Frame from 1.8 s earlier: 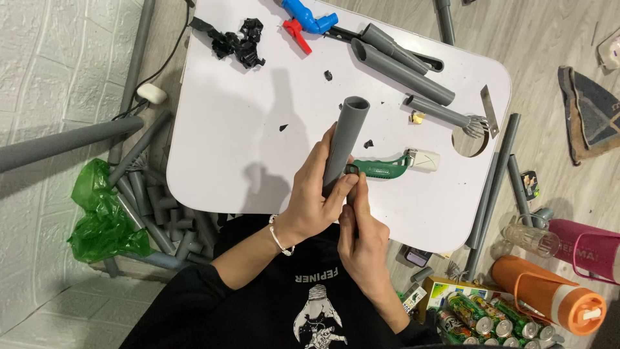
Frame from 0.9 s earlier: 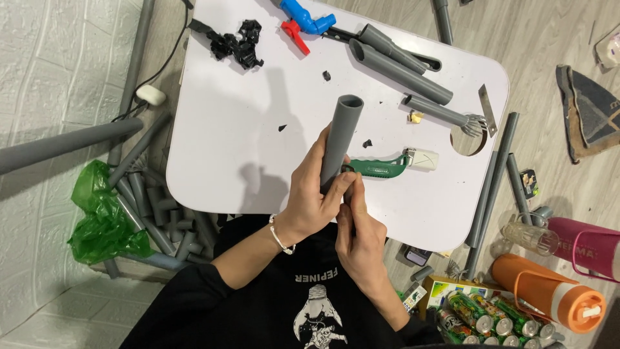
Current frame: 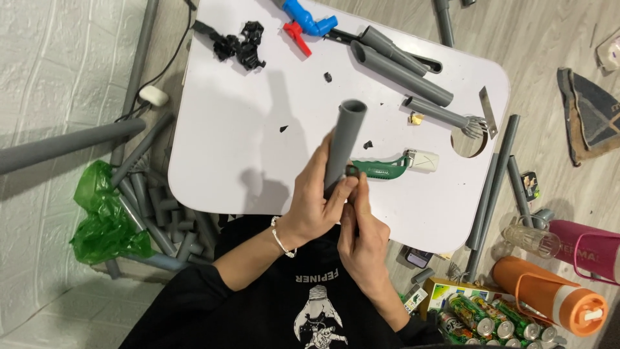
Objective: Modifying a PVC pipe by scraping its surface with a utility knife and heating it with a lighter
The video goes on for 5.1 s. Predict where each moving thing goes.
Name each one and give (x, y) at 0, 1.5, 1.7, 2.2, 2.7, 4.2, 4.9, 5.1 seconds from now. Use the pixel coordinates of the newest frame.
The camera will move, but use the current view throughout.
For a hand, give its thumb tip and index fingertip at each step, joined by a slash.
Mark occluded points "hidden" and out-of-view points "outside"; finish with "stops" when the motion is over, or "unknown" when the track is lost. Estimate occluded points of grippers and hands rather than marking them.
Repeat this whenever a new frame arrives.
gray PVC pipe: (342, 146) (324, 190) (328, 187) stops
black hacksaw blade: (354, 207) hidden hidden (397, 214) (398, 208) (402, 214) stops
left hand: (353, 178)/(335, 133) (297, 192)/(283, 146) (301, 191)/(299, 174) (308, 188)/(308, 172) stops
right hand: (354, 212)/(366, 182) (369, 213)/(335, 196) (365, 208)/(330, 193) (369, 203)/(336, 190) (371, 201)/(334, 187) (374, 206)/(340, 191) stops

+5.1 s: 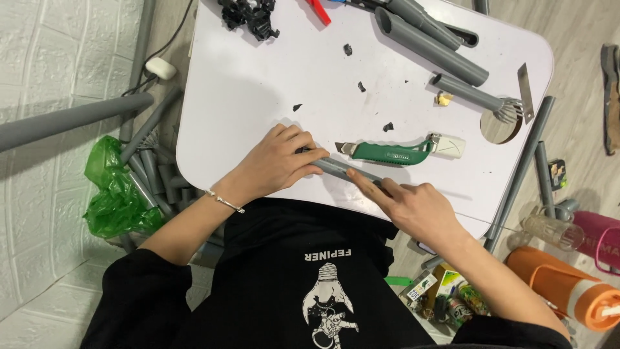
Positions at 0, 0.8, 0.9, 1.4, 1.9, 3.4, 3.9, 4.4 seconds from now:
right hand: (390, 192)/(353, 175) (393, 192)/(353, 173) (398, 197)/(362, 177) stops

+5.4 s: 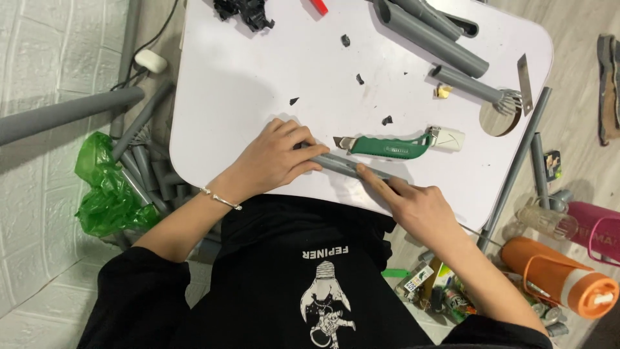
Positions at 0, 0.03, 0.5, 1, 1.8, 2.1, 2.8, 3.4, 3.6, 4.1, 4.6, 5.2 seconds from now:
right hand: (400, 191)/(361, 170) (400, 191)/(361, 170) (398, 189)/(359, 170) (398, 190)/(360, 172) (400, 192)/(360, 174) (397, 190)/(358, 172) (396, 191)/(361, 172) (392, 189)/(357, 172) (394, 190)/(360, 174) (388, 186)/(353, 170) (395, 192)/(359, 174) (393, 188)/(351, 169)

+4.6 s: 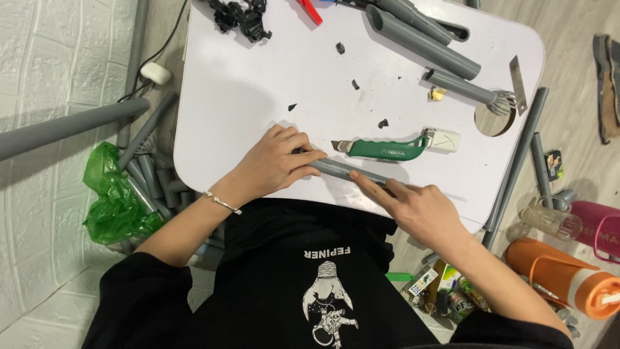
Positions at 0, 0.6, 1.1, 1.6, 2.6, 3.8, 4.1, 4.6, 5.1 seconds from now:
black hacksaw blade: (420, 202) (418, 199) (419, 199) (419, 201) (425, 206) (428, 201) (430, 199) (433, 201) (434, 196)
right hand: (393, 194)/(357, 176) (391, 189)/(350, 172) (393, 191)/(352, 172) (392, 198)/(377, 164) (380, 181)/(391, 186) (389, 187)/(385, 193) (382, 183)/(379, 190) (394, 190)/(386, 193) (383, 185)/(378, 187)

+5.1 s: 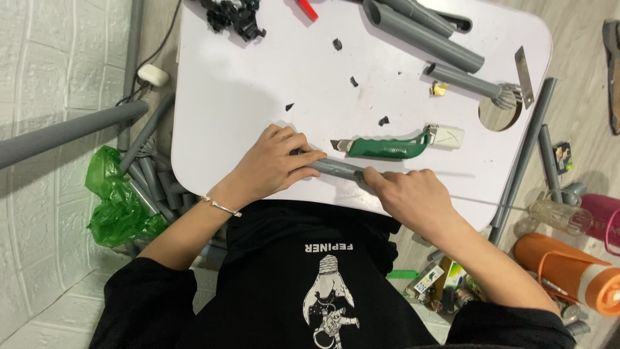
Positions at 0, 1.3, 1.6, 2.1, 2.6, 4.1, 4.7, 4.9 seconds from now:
black hacksaw blade: (436, 194) (431, 201) (430, 199) (419, 194) stops
right hand: (384, 184)/(379, 185) (376, 187)/(386, 185) (396, 183)/(364, 164) (388, 182)/(353, 167) (386, 182)/(353, 168) (383, 186)/(348, 170) stops

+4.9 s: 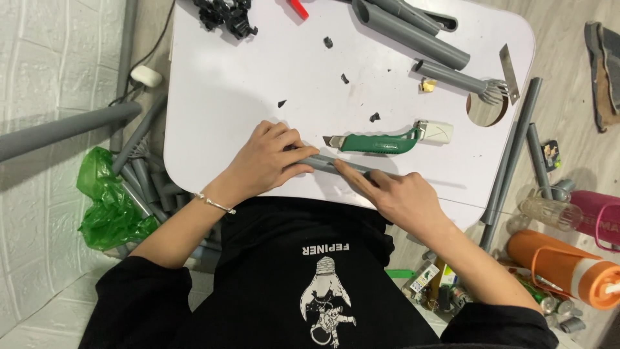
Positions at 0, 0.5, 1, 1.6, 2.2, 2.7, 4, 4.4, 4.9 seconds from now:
gray PVC pipe: (340, 167) (338, 167) (339, 168) (361, 184) (333, 131) (328, 125) (335, 127) stops
black hacksaw blade: (411, 190) (412, 191) (425, 192) (458, 176) (473, 180) (420, 171) (349, 158) (350, 252) (348, 161)
white lighter: (435, 132) (435, 132) (435, 132) (435, 132) (435, 132) (435, 132) (442, 134) (431, 151) (425, 175)
left hand: (315, 170)/(314, 152) (314, 170)/(314, 153) (314, 171)/(313, 153) (328, 193)/(331, 171) (310, 149)/(304, 126) (309, 153)/(304, 126) (312, 181)/(319, 183) (299, 252)/(318, 247) (310, 182)/(310, 159)
right hand: (378, 180)/(340, 165) (379, 181)/(343, 166) (386, 182)/(356, 167) (437, 159)/(447, 133) (464, 160)/(461, 140) (432, 153)/(420, 135) (437, 135)/(438, 116) (444, 147)/(432, 123) (434, 167)/(411, 170)

